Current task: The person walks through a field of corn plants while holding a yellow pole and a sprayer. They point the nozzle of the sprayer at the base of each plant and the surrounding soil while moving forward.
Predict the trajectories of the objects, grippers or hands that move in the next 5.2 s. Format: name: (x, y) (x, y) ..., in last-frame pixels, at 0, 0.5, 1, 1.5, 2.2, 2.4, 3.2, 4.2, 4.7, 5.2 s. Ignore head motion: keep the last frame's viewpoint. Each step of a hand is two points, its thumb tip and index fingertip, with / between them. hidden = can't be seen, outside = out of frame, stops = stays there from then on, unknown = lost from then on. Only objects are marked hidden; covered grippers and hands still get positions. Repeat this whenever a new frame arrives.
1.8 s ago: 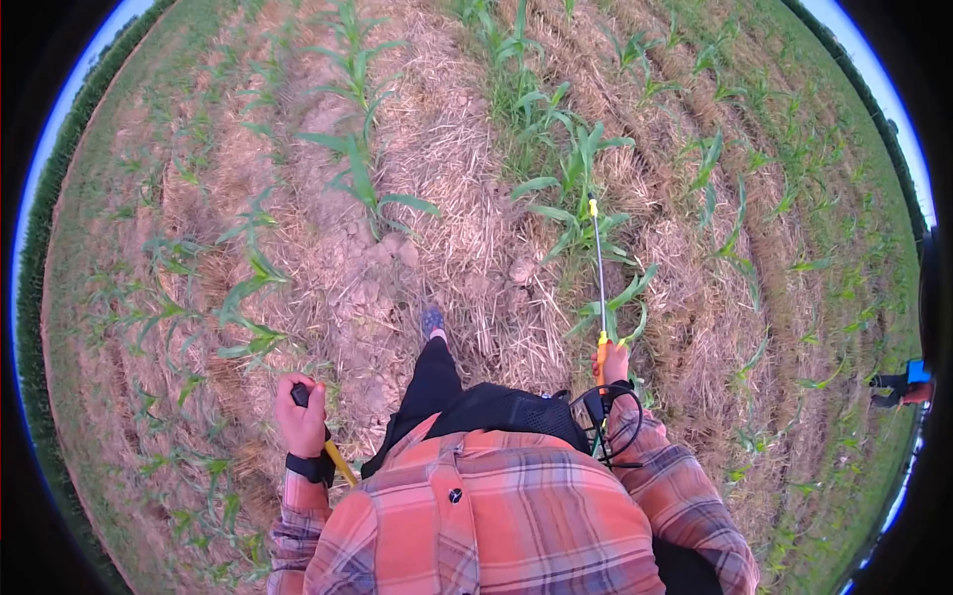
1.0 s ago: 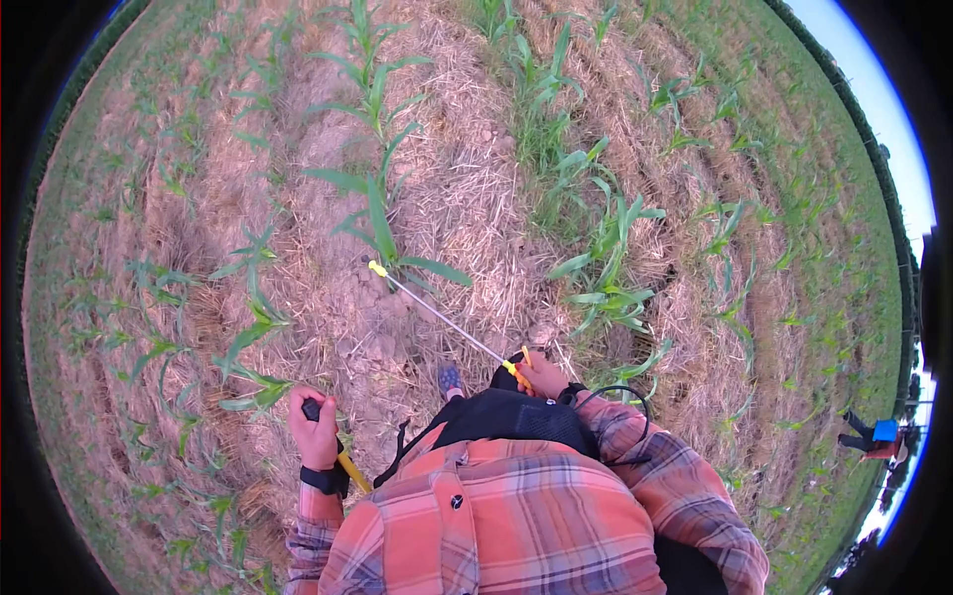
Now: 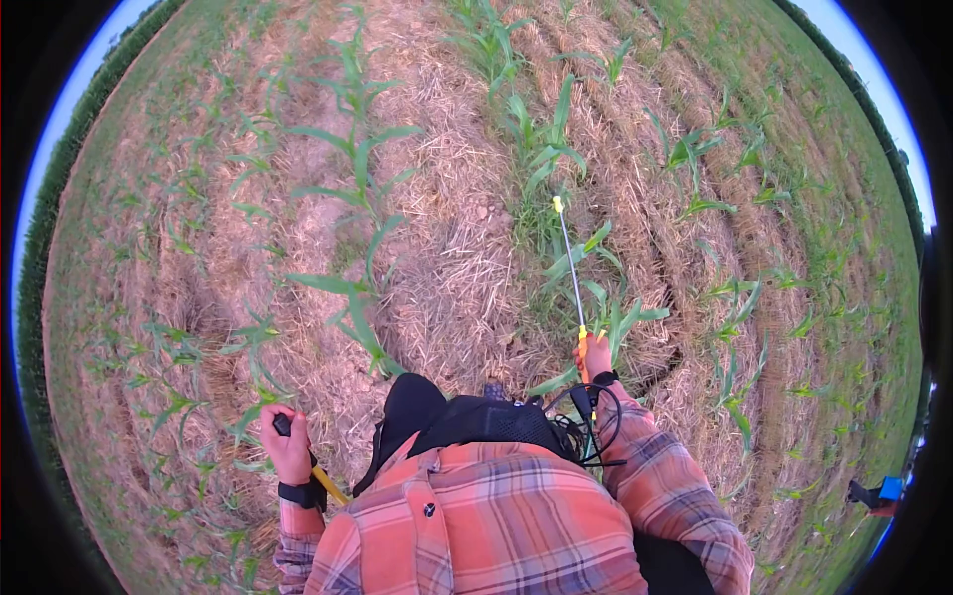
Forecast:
metal spray wand with yellow nozzle and orange grip: (576, 292) (504, 243) (345, 216) (435, 139) (498, 88) (449, 74) (348, 49) (468, 7) (416, 8) outside
yellow pump pole with black grip: (316, 469) (259, 359) (222, 293) (246, 175) (275, 101) (268, 83) (262, 55) outside outside outside
left hand: (299, 415)/(291, 416) (256, 310)/(248, 312) (223, 254)/(217, 255) (250, 147)/(243, 148) (279, 87)/(274, 87) (273, 73)/(268, 73) (267, 48)/(263, 49) outside outside outside
right hand: (590, 333)/(587, 339) (526, 278)/(528, 286) (401, 235)/(408, 243) (458, 158)/(461, 166) (503, 106)/(502, 114) (461, 89)/(463, 95) (375, 48)/(379, 53) (469, 15)/(469, 19) (425, 11)/(427, 15) outside

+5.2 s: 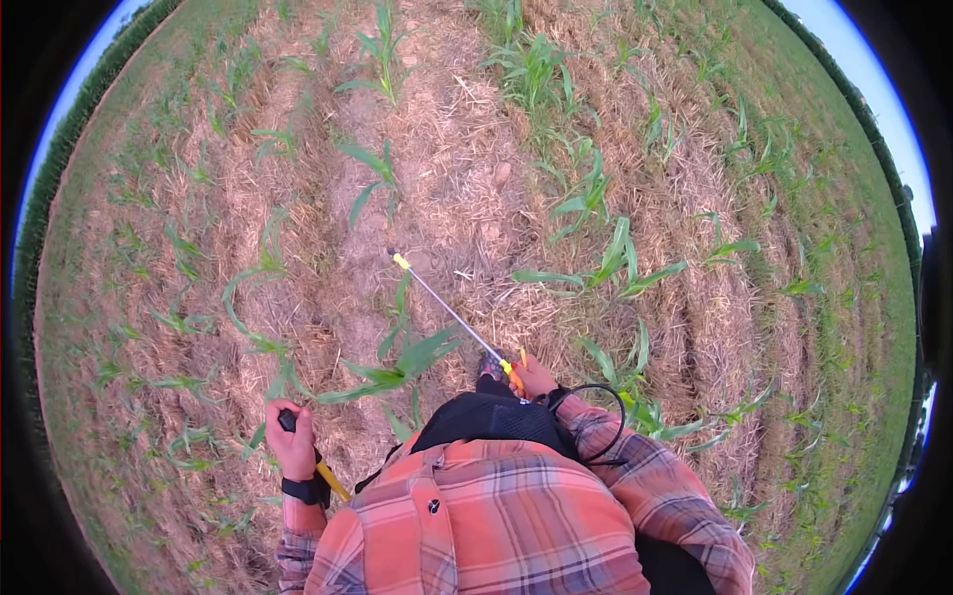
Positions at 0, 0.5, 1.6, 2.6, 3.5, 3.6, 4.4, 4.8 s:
metal spray wand with yellow nozzle and orange grip: (460, 321) (582, 233) (394, 126) (534, 59) (403, 18) (402, 16) (496, 3) outside
yellow pump pole with black grip: (319, 464) (337, 342) (276, 125) (339, 25) (329, 1) outside outside outside
left hand: (305, 409)/(295, 411) (329, 283)/(318, 283) (284, 106)/(277, 107) (343, 17)/(337, 17) outside outside outside outside
right hand: (515, 362)/(516, 368) (598, 273)/(597, 279) (440, 139)/(444, 147) (538, 73)/(539, 79) (432, 20)/(434, 25) (430, 18)/(433, 23) (499, 10)/(499, 13) outside

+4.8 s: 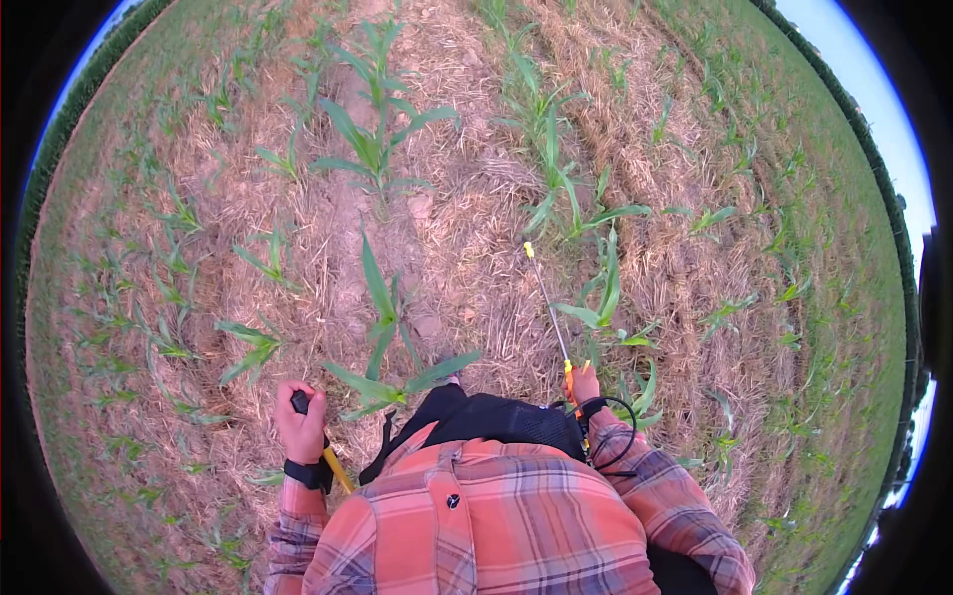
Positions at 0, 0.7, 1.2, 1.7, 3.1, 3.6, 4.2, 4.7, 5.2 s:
metal spray wand with yellow nozzle and orange grip: (557, 324) (454, 237) (569, 178) (528, 139) (539, 51) (480, 35) (416, 10) (486, 6) outside
yellow pump pole with black grip: (328, 452) (296, 326) (354, 191) (346, 116) (376, 8) outside outside outside outside
left hand: (321, 394)/(310, 394) (293, 273)/(282, 275) (354, 153)/(345, 151) (351, 94)/(342, 95) (377, 3)/(372, 1) outside outside outside outside
right hand: (575, 364)/(576, 371) (503, 277)/(507, 283) (583, 208)/(584, 215) (545, 163)/(548, 170) (546, 64)/(547, 70) (491, 42)/(494, 48) (444, 12)/(447, 17) (495, 12)/(496, 16) (519, 4)/(517, 8)

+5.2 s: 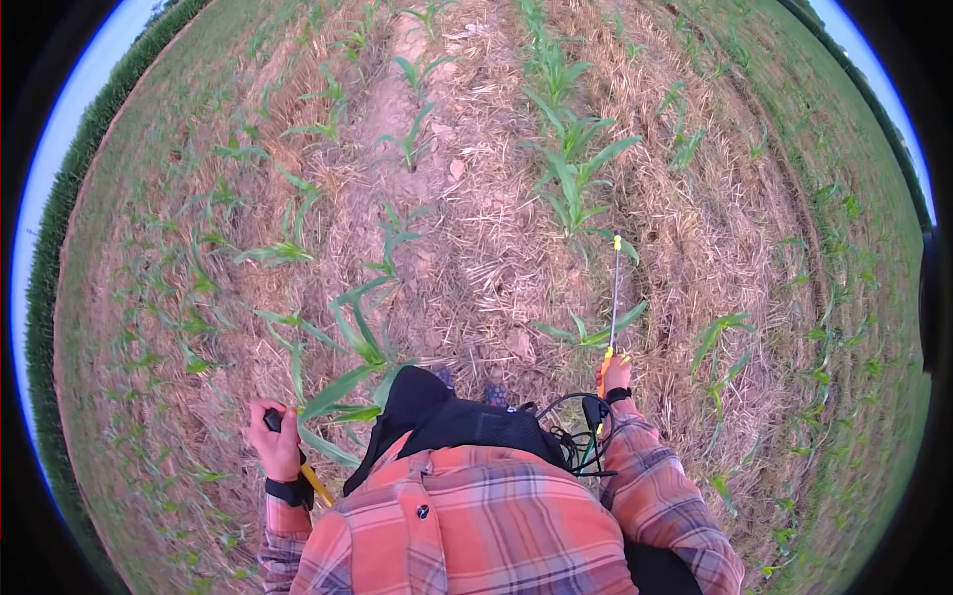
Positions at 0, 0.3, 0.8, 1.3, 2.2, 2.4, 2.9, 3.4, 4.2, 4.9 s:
metal spray wand with yellow nozzle and orange grip: (614, 315) (553, 294) (411, 236) (423, 184) (551, 127) (528, 116) (436, 76) (420, 57) (543, 41) (471, 15)
yellow pump pole with black grip: (304, 466) (294, 406) (256, 306) (262, 226) (323, 114) (330, 94) (325, 66) (337, 40) outside (391, 5)
left hand: (290, 410)/(281, 410) (287, 352)/(278, 352) (258, 267)/(251, 267) (264, 197)/(259, 195) (334, 94)/(328, 93) (341, 77)/(336, 76) (334, 56)/(329, 56) (344, 34)/(339, 34) outside (396, 1)/(394, 0)
right hand: (616, 354)/(609, 361) (569, 333)/(567, 341) (455, 268)/(460, 273) (458, 210)/(463, 217) (556, 156)/(555, 161) (535, 139)/(536, 144) (462, 86)/(465, 91) (450, 62)/(453, 67) (548, 50)/(548, 55) (488, 19)/(490, 22)

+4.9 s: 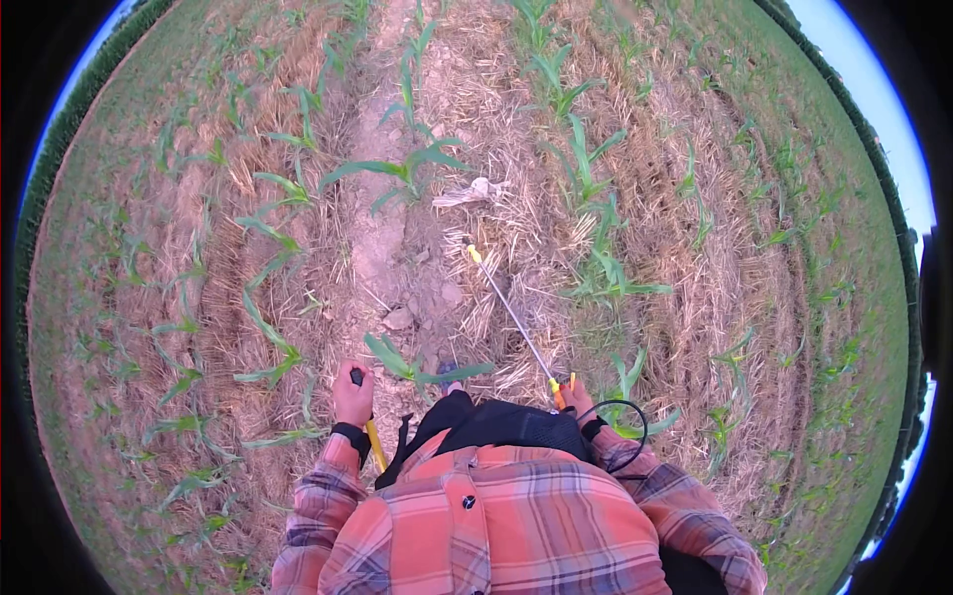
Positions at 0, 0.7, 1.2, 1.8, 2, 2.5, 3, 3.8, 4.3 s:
metal spray wand with yellow nozzle and orange grip: (523, 330) (538, 253) (610, 221) (508, 155) (505, 137) (553, 112) (553, 99) (459, 39) (526, 38)
yellow pump pole with black grip: (369, 424) (304, 363) (365, 248) (397, 79) (411, 99) (385, 71) (377, 36) outside (419, 0)
left hand: (369, 374)/(362, 375) (295, 311)/(288, 312) (374, 202)/(367, 202) (394, 60)/(381, 61) (419, 80)/(414, 80) (399, 61)/(394, 59) (387, 27)/(384, 25) outside outside
right hand: (562, 385)/(565, 387) (559, 298)/(559, 304) (611, 257)/(609, 265) (546, 195)/(549, 201) (535, 172)/(538, 178) (562, 139)/(564, 146) (558, 119)/(560, 126) (498, 50)/(499, 54) (538, 51)/(540, 56)

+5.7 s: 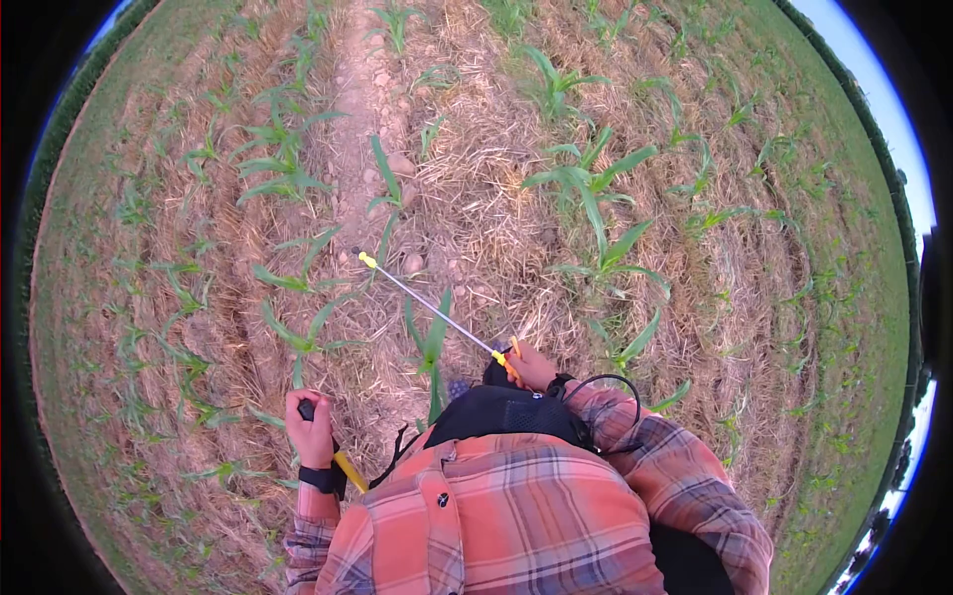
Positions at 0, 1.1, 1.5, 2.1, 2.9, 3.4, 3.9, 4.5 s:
metal spray wand with yellow nozzle and orange grip: (442, 317) (608, 165) (556, 128) (434, 76) (490, 40) (534, 27) (473, 6) outside
yellow pump pole with black grip: (337, 454) (394, 184) (381, 101) (344, 57) (364, 1) outside outside outside
left hand: (323, 400)/(315, 401) (393, 146)/(386, 143) (388, 82)/(383, 80) (349, 46)/(343, 45) outside outside outside outside
right hand: (507, 355)/(511, 357) (618, 204)/(617, 210) (574, 162)/(575, 168) (479, 86)/(482, 91) (507, 55)/(508, 60) (539, 40)/(538, 46) (489, 13)/(492, 17) outside

